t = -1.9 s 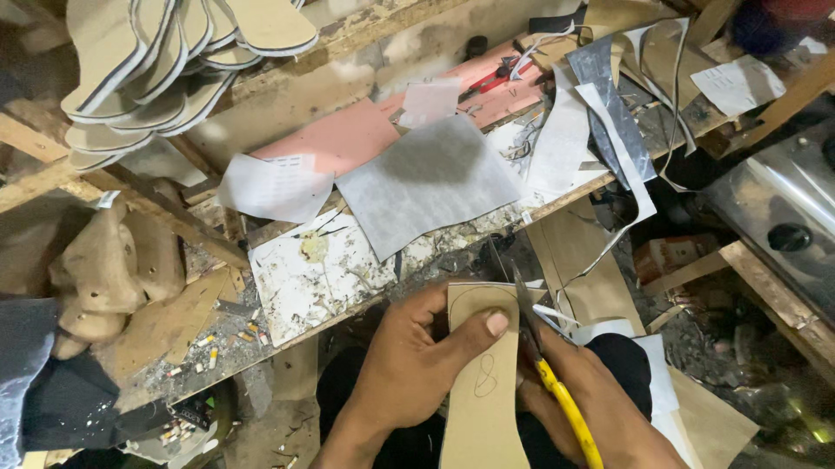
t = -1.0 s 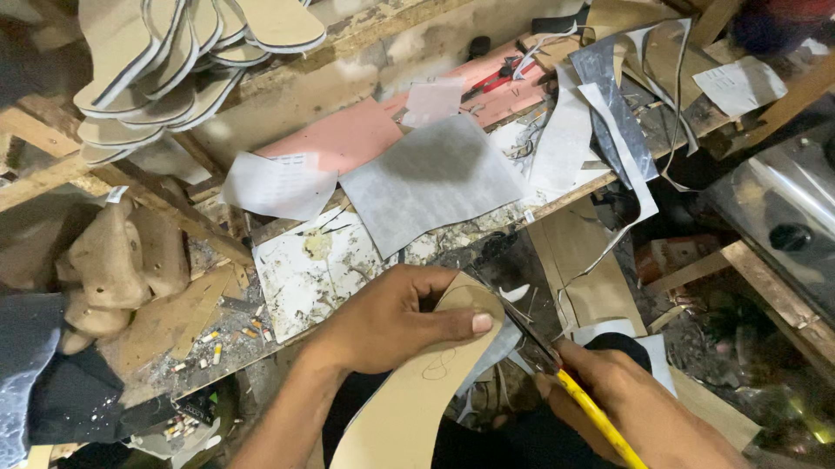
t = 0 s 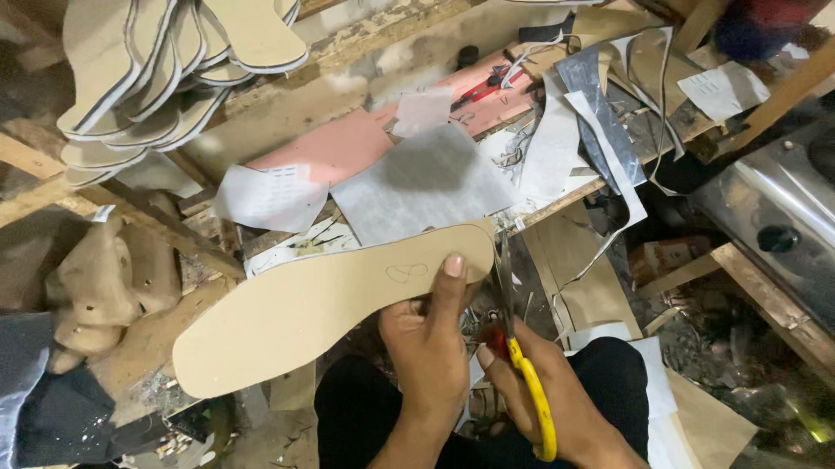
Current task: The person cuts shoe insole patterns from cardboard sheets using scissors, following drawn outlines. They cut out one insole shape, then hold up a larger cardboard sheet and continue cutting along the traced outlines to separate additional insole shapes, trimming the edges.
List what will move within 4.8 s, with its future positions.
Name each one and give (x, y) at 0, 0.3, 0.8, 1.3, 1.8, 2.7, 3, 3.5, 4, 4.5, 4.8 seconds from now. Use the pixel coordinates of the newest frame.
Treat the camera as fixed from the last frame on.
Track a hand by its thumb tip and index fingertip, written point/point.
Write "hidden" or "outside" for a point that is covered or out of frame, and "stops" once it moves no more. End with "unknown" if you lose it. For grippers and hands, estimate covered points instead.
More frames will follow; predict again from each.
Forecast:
scissors with yellow and red handles: (510, 330) (517, 320) (529, 331) (535, 337) (544, 350) (547, 361) (544, 362) (559, 327) (546, 341) (525, 380) (538, 377)
tan cardboard insole marked 8: (326, 306) (336, 316) (323, 274) (316, 254) (323, 213) (370, 209) (366, 212) (456, 254) (489, 256) (465, 320) (467, 321)
left hand: (449, 269)/(449, 254) (467, 277)/(469, 269) (467, 272)/(473, 266) (474, 286)/(485, 282) (467, 291)/(475, 288) (471, 315)/(477, 310) (471, 316)/(476, 311) (463, 301)/(486, 294) (484, 302)/(518, 304) (383, 245)/(489, 241) (448, 256)/(482, 243)
right hand: (483, 355)/(481, 346) (488, 343)/(480, 318) (504, 357)/(508, 353) (505, 360)/(505, 354) (529, 383)/(521, 358) (533, 389)/(529, 373) (528, 389)/(527, 372) (533, 357)/(544, 349) (511, 376)/(505, 369) (495, 418)/(490, 390) (503, 405)/(506, 389)

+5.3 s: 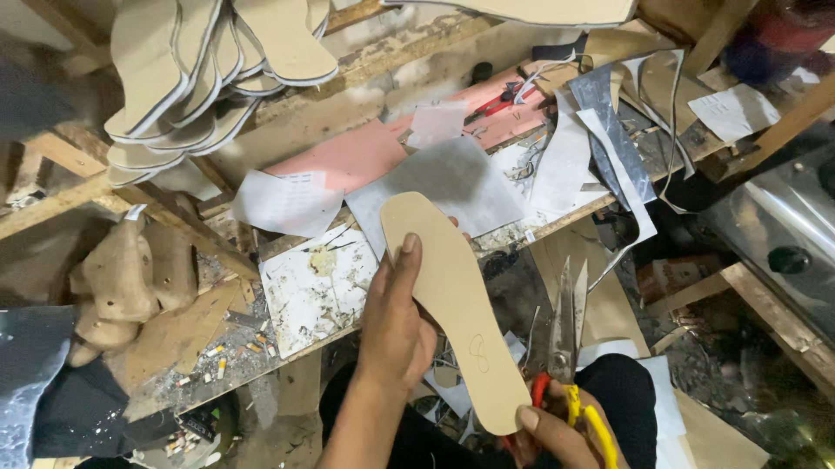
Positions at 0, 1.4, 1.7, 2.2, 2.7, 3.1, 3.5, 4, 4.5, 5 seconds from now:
scissors with yellow and red handles: (564, 371) (523, 396) (522, 394) (555, 353) (647, 314) (619, 335) (565, 379) (591, 330) (634, 345) (568, 415)
tan cardboard insole marked 8: (454, 306) (364, 291) (330, 268) (448, 266) (495, 181) (256, 31) stops
grey-backed cardboard sheet with insole outlines: (446, 185) (446, 185) (446, 185) (446, 185) (446, 185) (446, 185) (446, 185) (473, 160) (466, 252) (473, 209)
left hand: (411, 243)/(440, 226) (455, 341)/(427, 296) (451, 339)/(425, 301) (486, 362)/(481, 317) (422, 294)/(421, 256) (323, 185)/(292, 145) (409, 259)/(394, 227) (369, 263)/(366, 248) (454, 316)/(455, 291) (464, 307)/(458, 267)
right hand: (534, 406)/(539, 391) (505, 441)/(541, 358) (521, 436)/(548, 365) (536, 398)/(537, 366) (590, 344)/(596, 329) (567, 368)/(580, 352) (537, 399)/(553, 380) (559, 367)/(562, 340) (595, 381)/(608, 342) (556, 402)/(533, 409)

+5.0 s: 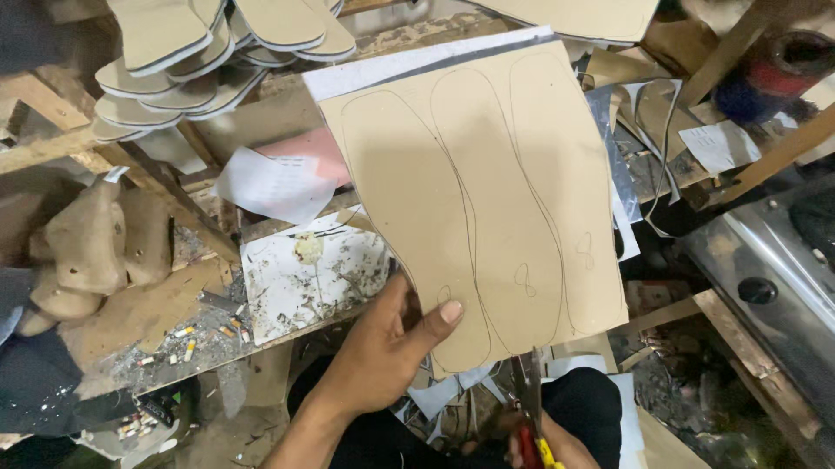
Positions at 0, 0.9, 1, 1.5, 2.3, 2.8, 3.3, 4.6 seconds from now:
scissors with yellow and red handles: (535, 425) (531, 399) (534, 404) (528, 402) (511, 406) (516, 412) (519, 402) (511, 430)
grey-backed cardboard sheet with insole outlines: (483, 208) (400, 186) (397, 191) (388, 201) (377, 228) (399, 229) (424, 269) (387, 264)
left hand: (451, 309)/(447, 268) (449, 328)/(444, 299) (447, 331)/(441, 299) (438, 326)/(435, 301) (427, 357)/(403, 311) (414, 356)/(391, 307) (421, 352)/(402, 307) (361, 307)/(343, 279)
right hand: (526, 410)/(502, 416) (500, 422)/(495, 378) (501, 420)/(501, 379) (510, 429)/(506, 403) (495, 435)/(489, 403) (506, 439)/(494, 394) (503, 434)/(489, 389) outside/(493, 434)

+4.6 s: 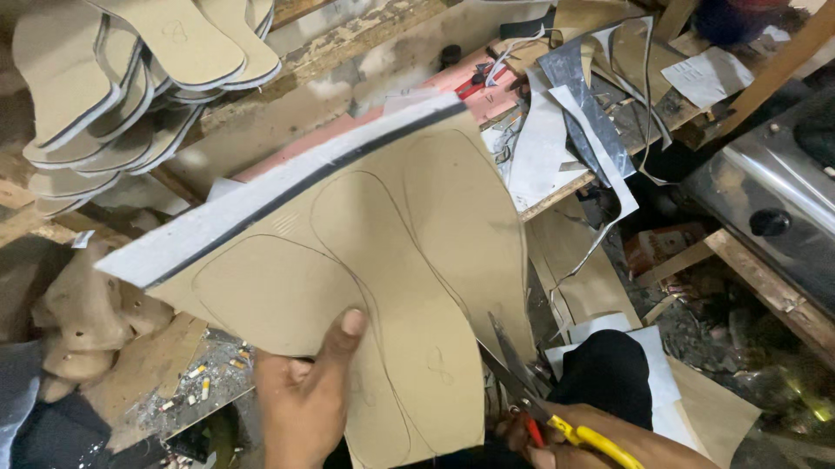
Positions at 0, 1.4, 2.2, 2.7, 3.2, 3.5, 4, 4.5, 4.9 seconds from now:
scissors with yellow and red handles: (538, 408) (541, 377) (524, 331) (531, 414) (528, 368) (532, 371) (537, 352) (540, 320) (561, 326)
grey-backed cardboard sheet with insole outlines: (372, 274) (459, 326) (467, 339) (410, 311) (466, 348) (466, 349) (472, 361) (458, 332) (443, 331)
left hand: (359, 318)/(339, 292) (434, 368)/(414, 324) (431, 358)/(403, 310) (381, 332)/(356, 290) (423, 366)/(390, 315) (424, 365)/(392, 310) (431, 365)/(407, 312) (421, 324)/(408, 281) (422, 322)/(411, 270)
right hand: (534, 450)/(521, 414) (535, 388)/(506, 367) (522, 395)/(503, 354) (514, 426)/(487, 386) (510, 406)/(498, 341) (513, 409)/(495, 357) (516, 381)/(496, 345) (512, 344)/(520, 342) (545, 362)/(553, 352)

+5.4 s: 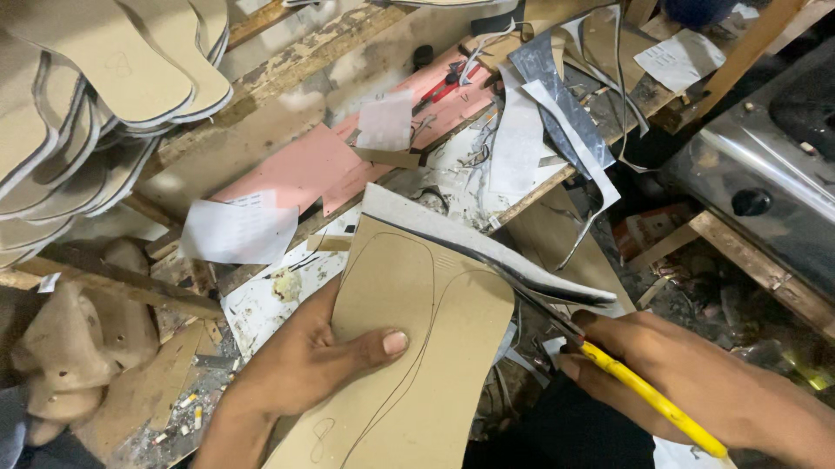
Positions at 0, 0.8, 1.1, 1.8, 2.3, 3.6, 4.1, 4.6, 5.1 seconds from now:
scissors with yellow and red handles: (577, 339) (549, 306) (569, 294) (557, 282) (542, 268) (517, 259) (530, 266) (510, 265) (523, 284)
grey-backed cardboard sheet with insole outlines: (407, 349) (338, 239) (360, 225) (310, 175) (278, 116) (360, 41) (372, 41) (403, 75) (370, 85)
left hand: (396, 342)/(398, 282) (472, 245)/(458, 222) (501, 238)/(492, 218) (483, 223)/(476, 206) (453, 207)/(446, 202) (423, 210)/(421, 195) (375, 170)/(349, 133) (415, 211)/(398, 158) (391, 188)/(377, 149)
right hand: (571, 375)/(581, 365) (516, 337)/(523, 350) (534, 319)/(542, 340) (527, 316)/(546, 339) (511, 301)/(520, 305) (506, 295)/(524, 291) (527, 314)/(507, 310) (501, 302)/(489, 282) (516, 329)/(500, 320)

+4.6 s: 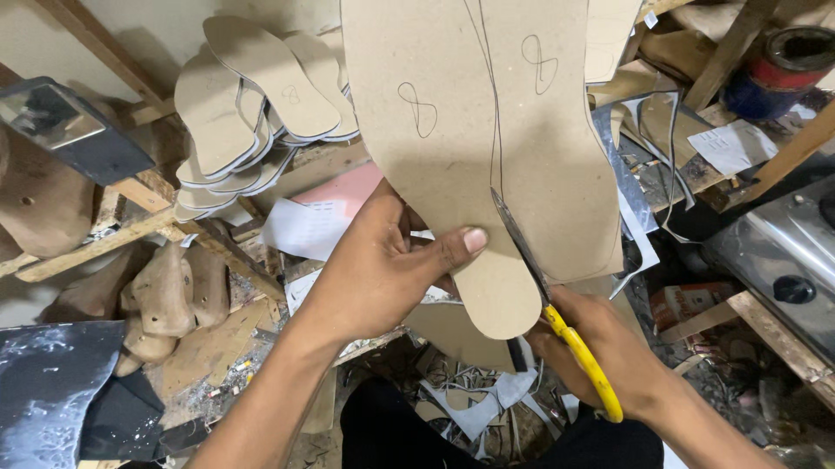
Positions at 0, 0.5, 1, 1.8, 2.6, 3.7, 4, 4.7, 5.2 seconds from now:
scissors with yellow and red handles: (545, 302) (555, 321) (604, 295) (577, 317) (602, 337) (586, 364) (589, 365) (580, 364) (591, 384)
grey-backed cardboard sheet with insole outlines: (489, 130) (463, 134) (588, 185) (530, 235) (566, 267) (562, 299) (565, 323) (547, 362) (515, 387)
left hand: (481, 234)/(470, 192) (466, 213)/(456, 182) (581, 278)/(562, 232) (531, 283)/(514, 247) (539, 272)/(522, 241) (519, 264)/(516, 235) (541, 289)/(539, 272) (539, 306)/(540, 296) (548, 337)/(550, 332)
right hand: (532, 335)/(524, 315) (543, 360)/(528, 350) (581, 361)/(562, 339) (575, 392)/(565, 362) (595, 402)/(581, 362) (580, 397)/(578, 380) (567, 403)/(562, 371) (561, 406)/(565, 385) (584, 431)/(582, 394)

